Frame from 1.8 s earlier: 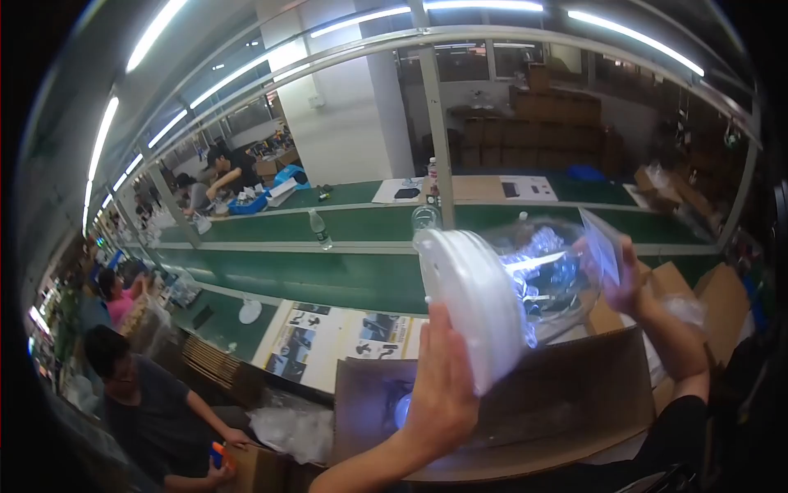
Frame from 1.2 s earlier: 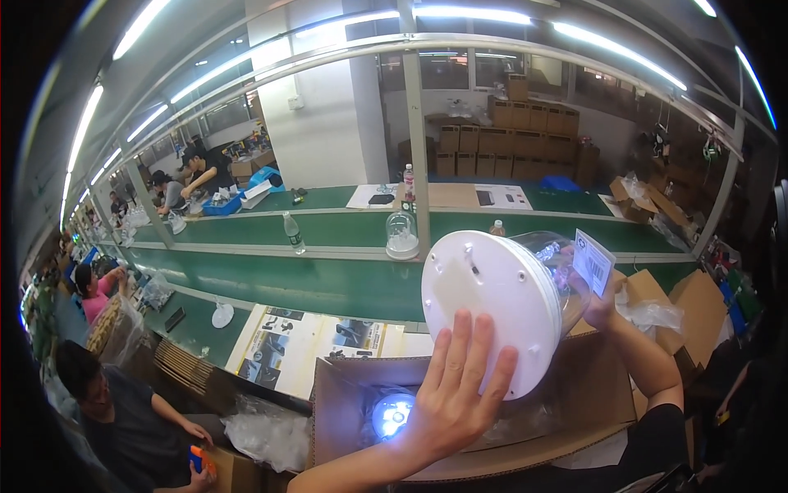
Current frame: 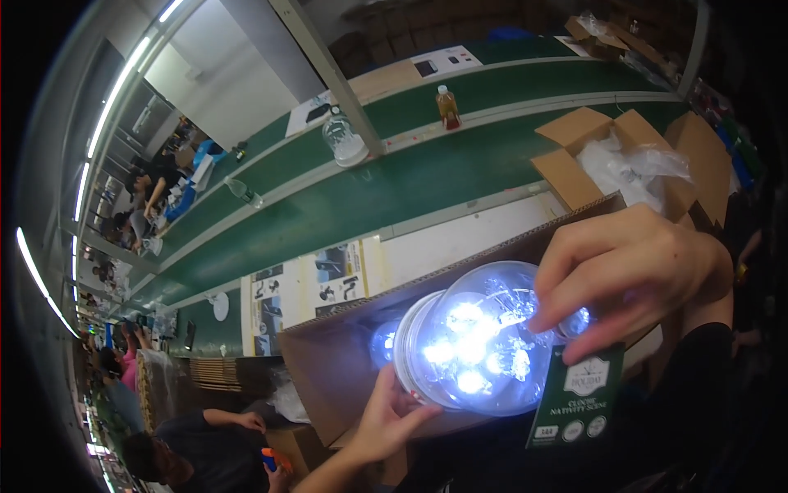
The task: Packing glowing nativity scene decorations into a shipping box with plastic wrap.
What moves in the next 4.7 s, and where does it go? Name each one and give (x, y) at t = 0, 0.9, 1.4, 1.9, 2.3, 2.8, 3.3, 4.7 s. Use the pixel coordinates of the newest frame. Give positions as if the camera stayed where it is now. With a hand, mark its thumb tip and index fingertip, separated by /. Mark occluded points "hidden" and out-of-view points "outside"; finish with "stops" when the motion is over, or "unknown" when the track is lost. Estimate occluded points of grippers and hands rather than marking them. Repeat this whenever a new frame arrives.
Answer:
glass dome nativity light with white base: (474, 341) (509, 308) (505, 317) (519, 305) (489, 312) (471, 320) (470, 319) (461, 298)
long cardboard shipping box: (431, 339) (431, 339) (431, 339) (431, 339) (431, 339) (431, 339) (431, 339) (469, 306)
left hand: (437, 408)/(415, 355) (458, 330)/(465, 320) (451, 342)/(450, 337) (460, 318)/(460, 297) (501, 373)/(500, 360) (501, 379)/(505, 363) (387, 386)/(386, 372) (298, 359)/(290, 316)
right hand: (575, 360)/(540, 326) (550, 309)/(536, 304) (539, 315)/(532, 308) (552, 306)/(548, 298) (514, 314)/(506, 306) (490, 325)/(483, 316) (487, 338)/(485, 327) (511, 198)/(488, 155)

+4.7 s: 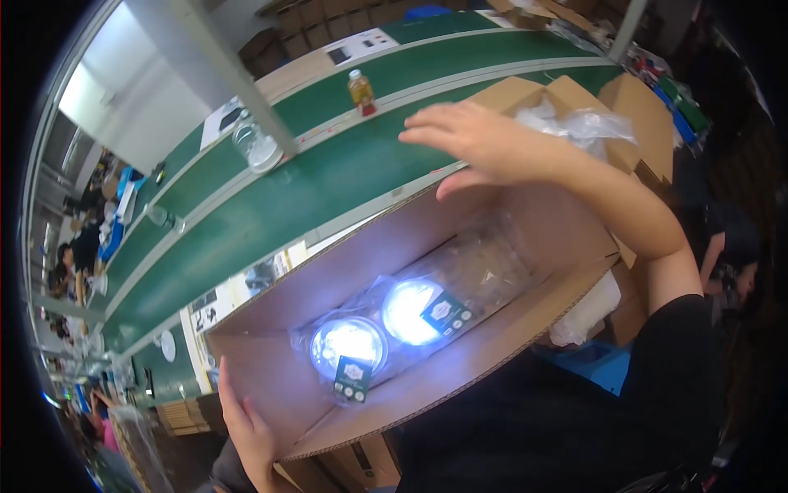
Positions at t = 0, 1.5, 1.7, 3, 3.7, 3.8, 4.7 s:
glass dome nativity light with white base: (256, 144) (265, 143) (261, 144) (303, 122) (518, 156) (519, 173) (476, 201)
long cardboard shipping box: (412, 314) (390, 271) (389, 262) (446, 270) stops
left hand: (246, 404)/(225, 360) (252, 135)/(248, 119) (250, 133)/(240, 122) (165, 46)/(175, 25) (269, 168)/(237, 142) (286, 192)/(245, 176) (235, 219)/(245, 211)
right hand: (442, 187)/(410, 140) (441, 170)/(438, 166) (433, 164)/(431, 160) (420, 125)/(388, 142) (597, 272)/(544, 186) (603, 252)/(550, 202) (498, 378)/(552, 269)

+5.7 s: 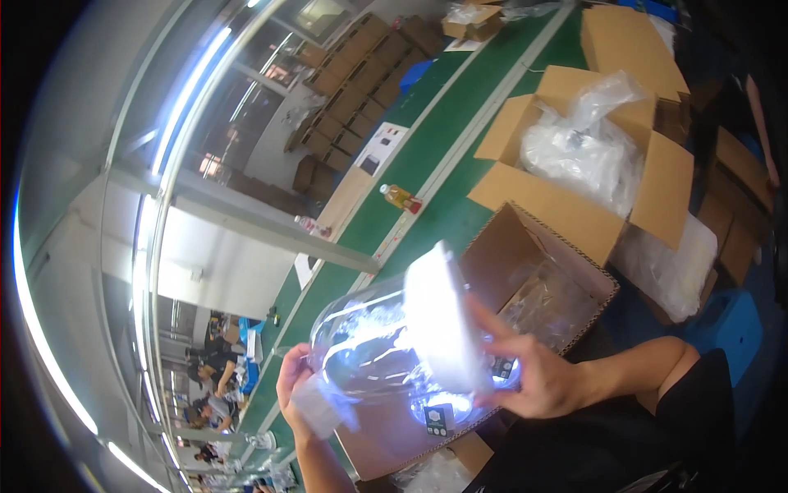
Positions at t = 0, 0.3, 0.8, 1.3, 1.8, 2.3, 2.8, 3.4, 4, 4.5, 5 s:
glass dome nativity light with white base: (396, 339) (439, 313) (484, 290) (465, 320) (463, 357) (498, 337) (527, 306) (539, 305) (545, 309) (548, 329) (554, 320)
left hand: (309, 371)/(311, 348) (325, 374)/(314, 337) (342, 360)/(343, 330) (381, 354)/(357, 335) (420, 367)/(406, 351) (461, 341)/(453, 322) (491, 316)/(493, 297) (501, 305)/(505, 294) (518, 322)/(529, 306) (534, 346)/(545, 332) (561, 336)/(567, 319)
right hand: (479, 401)/(481, 351) (511, 362)/(515, 298) (544, 283)/(508, 265) (524, 299)/(512, 292) (545, 281)/(548, 276) (544, 264)/(542, 262) (558, 274)/(570, 272) (615, 324)/(615, 319) (610, 324)/(610, 316) (569, 290)/(572, 287) (553, 305)/(551, 297)

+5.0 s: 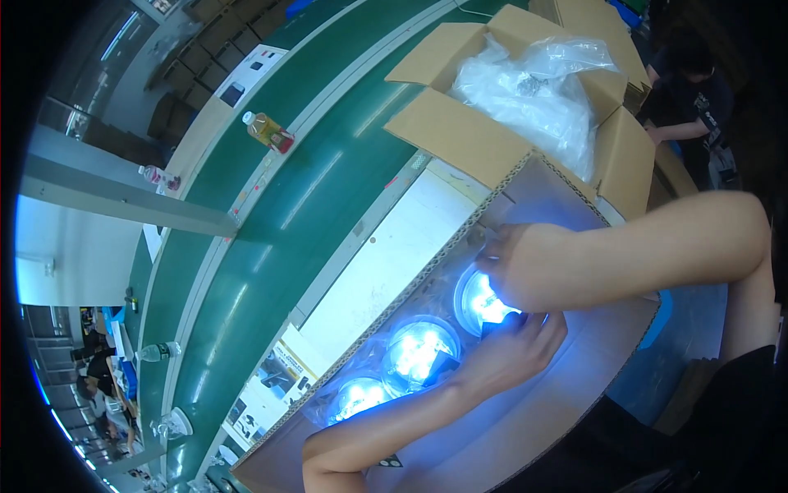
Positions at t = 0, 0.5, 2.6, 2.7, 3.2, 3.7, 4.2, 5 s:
clear plastic bag: hidden hidden (565, 64) (565, 64) (565, 64) (580, 54) (568, 56) (608, 153)
left hand: (535, 333)/(546, 312) (541, 340)/(545, 323) (346, 428)/(332, 404) (351, 428)/(335, 402) (358, 421)/(331, 389) (349, 419)/(316, 377) (334, 424)/(310, 394) (490, 144)/(561, 78)
right hand: (524, 293)/(514, 280) (525, 266)/(513, 257) (524, 335)/(499, 337) (528, 330)/(508, 330) (530, 333)/(521, 326) (583, 72)/(583, 48) (590, 21)/(591, 9) (675, 116)/(671, 88)

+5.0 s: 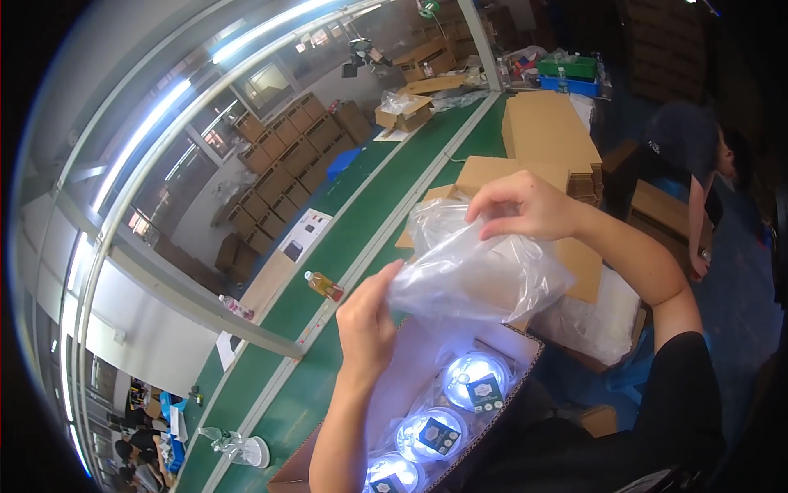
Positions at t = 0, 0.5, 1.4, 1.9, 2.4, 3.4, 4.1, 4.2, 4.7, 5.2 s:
long cardboard shipping box: (425, 413) (425, 413) (425, 413) (425, 413) (425, 413) (425, 413) (425, 413) (425, 413) (404, 437) (397, 469)
clear plastic bag: (480, 271) (420, 288) (384, 329) (382, 300) (394, 369) (387, 425) (406, 430) (406, 430) (393, 441) (390, 486)
left hand: (381, 295)/(395, 266) (306, 318)/(304, 290) (370, 350)/(361, 346) (288, 419)/(292, 423) (287, 479)/(280, 481) (369, 491)/(349, 477) outside/(345, 478) outside/(342, 480) outside/(348, 488) outside
right hand: (481, 239)/(474, 225) (463, 235)/(463, 232) (424, 326)/(399, 316) (496, 170)/(498, 166) (502, 215)/(507, 210) (470, 387)/(470, 381) (508, 371)/(462, 362) (507, 363)/(460, 359) (472, 492)/(467, 464) outside/(497, 492)

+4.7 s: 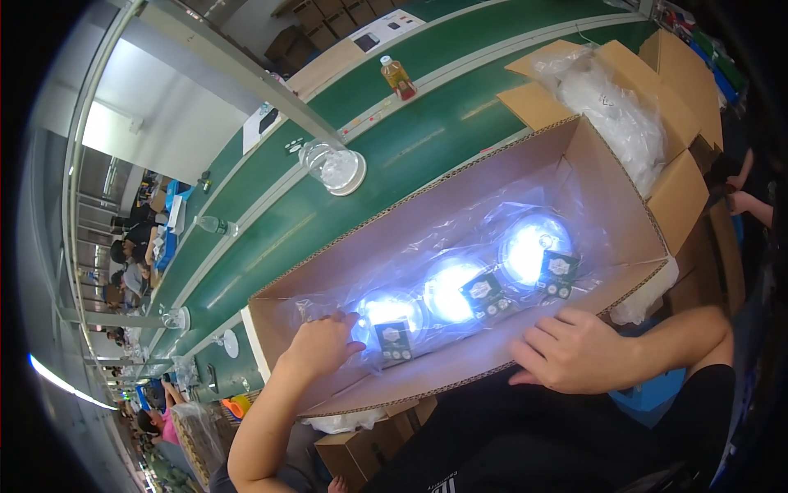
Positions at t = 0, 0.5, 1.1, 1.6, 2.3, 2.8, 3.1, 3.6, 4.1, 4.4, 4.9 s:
glass dome nativity light with white base: (334, 166) (334, 166) (334, 166) (334, 166) (334, 166) (453, 89) (458, 89) (460, 90) (421, 201) (355, 276) (301, 284)
long cardboard shipping box: (465, 277) (474, 323) (699, 316) (761, 323) (704, 261) (704, 256) (702, 258) (710, 245) (707, 252) stops
clear plastic bag: (449, 277) (458, 349) hidden hidden hidden hidden hidden hidden hidden hidden hidden
left hand: (360, 341)/(350, 318) (225, 372)/(227, 359) (281, 300)/(289, 288) (378, 232)/(384, 232) (360, 200)/(358, 198) (400, 98)/(393, 76) (413, 86)/(400, 78) (381, 82)/(374, 78) (333, 200)/(318, 198) (309, 262)/(295, 264) (279, 280)/(269, 285)
right hand: (516, 385)/(532, 346) (510, 423)/(582, 405) unknown

